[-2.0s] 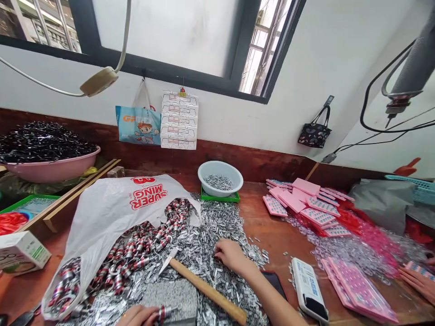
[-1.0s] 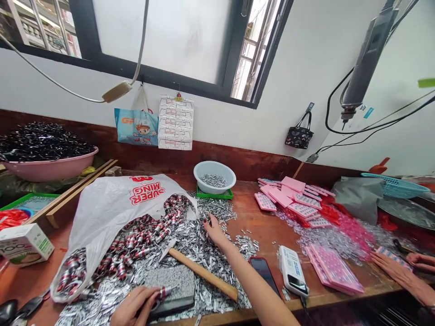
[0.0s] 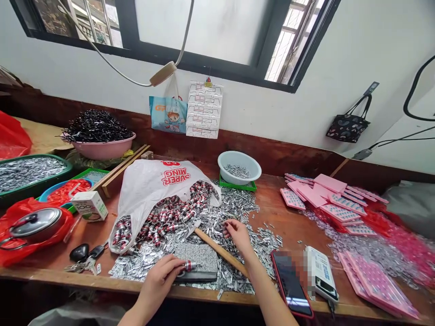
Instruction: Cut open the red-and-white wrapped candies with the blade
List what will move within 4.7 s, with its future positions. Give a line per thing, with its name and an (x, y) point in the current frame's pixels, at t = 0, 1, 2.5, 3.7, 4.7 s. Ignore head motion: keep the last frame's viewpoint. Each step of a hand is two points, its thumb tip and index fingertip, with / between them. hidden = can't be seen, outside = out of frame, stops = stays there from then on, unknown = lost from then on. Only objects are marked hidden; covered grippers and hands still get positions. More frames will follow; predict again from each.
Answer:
red-and-silver cylindrical piece: (188, 265) (186, 269) (191, 296) (157, 294) (162, 288)
left hand: (181, 266)/(187, 264) (182, 266)/(186, 266) (184, 292)/(191, 289) (158, 283)/(157, 290) (162, 278)/(160, 285)
right hand: (223, 222)/(221, 226) (194, 263)/(188, 264) (197, 275)/(198, 279) (179, 269)/(181, 267) (166, 274)/(160, 279)

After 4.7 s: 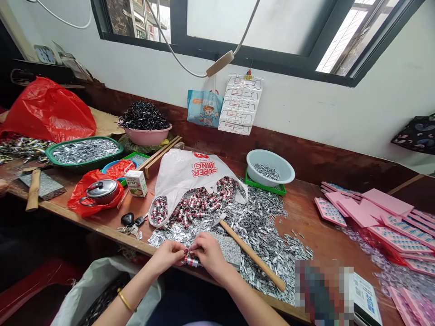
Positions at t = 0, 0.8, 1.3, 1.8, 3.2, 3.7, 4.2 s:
right hand: (194, 251)/(189, 253) (194, 250)/(191, 250) (195, 253)/(190, 249) (240, 252)/(234, 249) unknown

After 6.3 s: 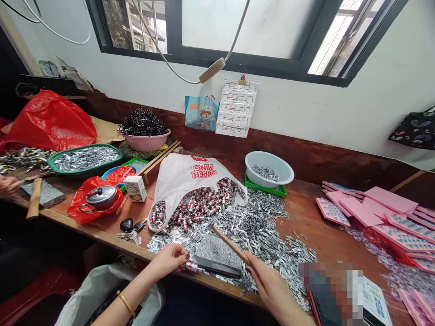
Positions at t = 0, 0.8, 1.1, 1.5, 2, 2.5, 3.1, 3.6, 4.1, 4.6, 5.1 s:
wooden-handled hammer: (238, 251) (224, 268) (218, 275) (217, 275) (225, 267) (245, 257) (236, 247) (250, 266) stops
red-and-silver cylindrical piece: (191, 266) (189, 266) (188, 266) (192, 267) (191, 267) (212, 268) (215, 263) (207, 255) (208, 253) (206, 258) (213, 261)
left hand: (190, 258)/(186, 261) (189, 260)/(185, 261) (190, 260)/(186, 262) (189, 262)/(188, 267) (186, 258)/(191, 259) (199, 259)/(208, 258) (209, 261)/(208, 266) (202, 253)/(208, 256) (205, 253)/(202, 260) (202, 255)/(203, 261) (210, 261)/(210, 269)

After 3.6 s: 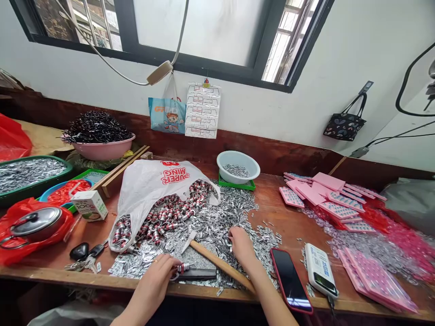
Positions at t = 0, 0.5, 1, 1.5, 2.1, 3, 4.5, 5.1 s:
red-and-silver cylindrical piece: (181, 268) (182, 265) (180, 271) (186, 273) (186, 291) (173, 284) (161, 286) (160, 283)
left hand: (175, 267)/(182, 268) (179, 266)/(176, 274) (175, 270)/(177, 275) (183, 274)/(183, 283) (182, 288)/(188, 296) (168, 278)/(170, 278) (163, 275)/(159, 278) (160, 276)/(157, 281)
right hand: (234, 238)/(228, 239) (195, 259)/(190, 262) (185, 267)/(179, 273) (190, 274)/(185, 271) (185, 295)/(189, 293) (218, 234)/(214, 235) (167, 273)/(162, 276) (169, 271)/(162, 276)

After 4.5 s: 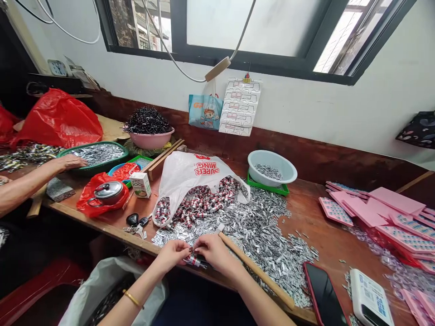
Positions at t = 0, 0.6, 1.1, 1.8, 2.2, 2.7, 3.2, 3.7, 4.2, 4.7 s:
wooden-handled hammer: (251, 265) (251, 265) (251, 265) (245, 254) (226, 265) (225, 267) (225, 267) (226, 266) stops
right hand: (197, 251)/(193, 252) (199, 250)/(193, 252) (197, 253)/(194, 246) (248, 260)/(242, 253) (236, 275)/(224, 258) (236, 278)/(219, 257) (234, 278)/(219, 259) (236, 277)/(222, 256) (232, 276)/(219, 255) (237, 278)/(224, 256)

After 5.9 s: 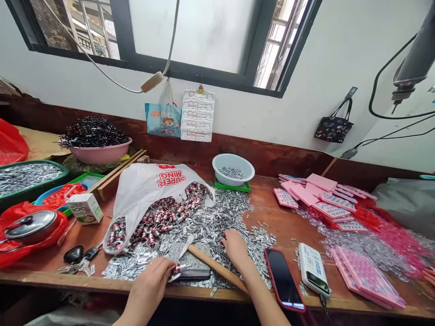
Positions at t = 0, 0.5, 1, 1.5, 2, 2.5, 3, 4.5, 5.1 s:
red-and-silver cylindrical piece: (177, 269) (170, 265) (169, 275) (172, 277) (174, 287) (182, 290) (155, 291) (156, 290) (155, 287)
left hand: (174, 267)/(178, 271) (163, 267)/(169, 259) (162, 276)/(166, 271) (167, 277)/(171, 279) (171, 290)/(177, 296) (178, 291)/(184, 288) (156, 279)/(157, 283) (155, 278)/(152, 284) (158, 278)/(151, 284)
right hand: (225, 239)/(222, 240) (221, 240)/(216, 244) (181, 268)/(172, 273) (179, 277)/(173, 274) (178, 288)/(174, 287) (183, 288)/(184, 290) (223, 242)/(216, 247) (161, 277)/(156, 280) (163, 274)/(157, 276)

